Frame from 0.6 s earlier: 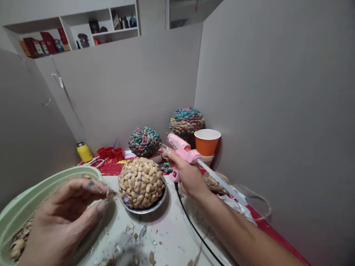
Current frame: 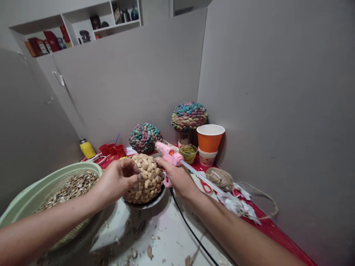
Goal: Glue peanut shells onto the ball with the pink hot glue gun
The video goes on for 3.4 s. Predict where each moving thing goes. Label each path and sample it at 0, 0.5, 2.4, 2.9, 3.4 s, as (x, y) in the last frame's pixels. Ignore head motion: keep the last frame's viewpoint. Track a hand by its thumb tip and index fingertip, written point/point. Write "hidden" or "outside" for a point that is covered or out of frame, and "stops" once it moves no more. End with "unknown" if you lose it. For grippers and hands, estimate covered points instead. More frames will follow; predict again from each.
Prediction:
left hand: (141, 179)/(138, 176) (138, 174)/(141, 177) (137, 177)/(137, 154) stops

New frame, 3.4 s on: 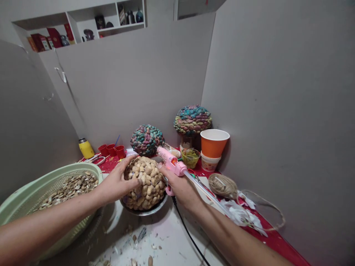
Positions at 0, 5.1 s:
left hand: (140, 181)/(137, 156) (121, 173)/(123, 167)

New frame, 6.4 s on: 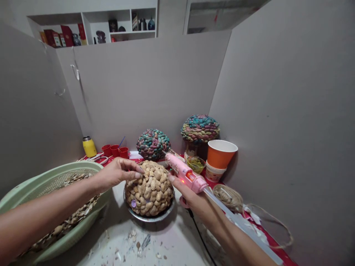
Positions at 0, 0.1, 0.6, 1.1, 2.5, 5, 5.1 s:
pink hot glue gun: (185, 174) (185, 174) (184, 174) (183, 174) (184, 175) outside outside
left hand: (142, 178)/(143, 175) (143, 178)/(143, 176) (142, 177)/(140, 177) (139, 182)/(143, 179) (141, 185)/(143, 181) (145, 248)/(147, 231) (146, 246)/(147, 229)
right hand: (169, 176)/(170, 180) (170, 176)/(170, 180) (169, 176)/(169, 180) (167, 176)/(168, 179) (169, 175)/(167, 176) outside outside

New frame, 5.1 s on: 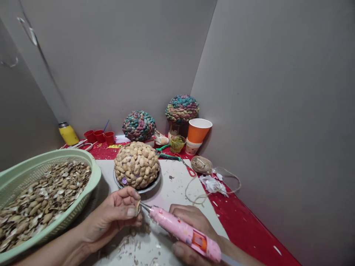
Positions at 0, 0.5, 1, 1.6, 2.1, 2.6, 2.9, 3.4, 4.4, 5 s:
pink hot glue gun: (182, 231) (182, 236) (180, 235) (179, 233) (180, 233) (179, 234) (179, 235) (178, 235) stops
left hand: (138, 213)/(139, 200) (139, 211)/(139, 200) (140, 211)/(139, 199) (141, 214)/(138, 197) (140, 212)/(138, 196) (139, 210)/(137, 193) (139, 209)/(137, 192) (138, 206)/(135, 190) (140, 209)/(136, 193) (141, 210)/(136, 194)
right hand: (179, 254)/(181, 242) (175, 251)/(185, 245) (172, 247)/(183, 243) (167, 239)/(180, 242) (168, 237)/(175, 241) (167, 239)/(181, 243) (166, 238)/(180, 244) (167, 240)/(182, 244) stops

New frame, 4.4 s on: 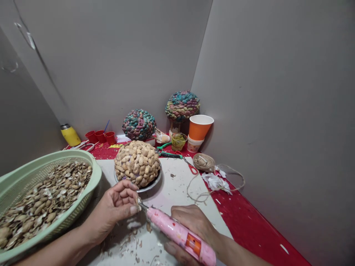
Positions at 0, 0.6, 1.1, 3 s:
pink hot glue gun: (177, 234) (178, 235) (177, 236) (166, 133)
peanut shell: (139, 202) (139, 201) (138, 199) (91, 161)
left hand: (139, 207)/(136, 191) (140, 209)/(136, 193) (138, 205)/(134, 190) (81, 163)/(71, 154)
right hand: (166, 240)/(181, 245) (165, 241)/(180, 243) (164, 238)/(178, 242) (154, 132)/(154, 143)

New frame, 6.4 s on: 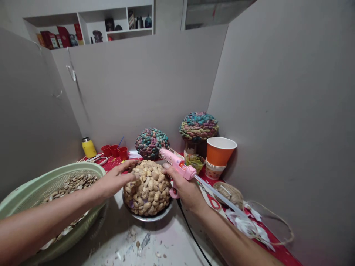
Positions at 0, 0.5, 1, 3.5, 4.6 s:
pink hot glue gun: (177, 165) (177, 165) (178, 164) (195, 156) hidden
left hand: (137, 176)/(141, 162) (136, 185)/(140, 163) (139, 180)/(140, 163) (114, 247)/(112, 255) (131, 215)/(117, 187)
right hand: (164, 164)/(164, 172) (165, 164)/(163, 172) (164, 164)/(165, 171) (181, 153)/(179, 162) unknown

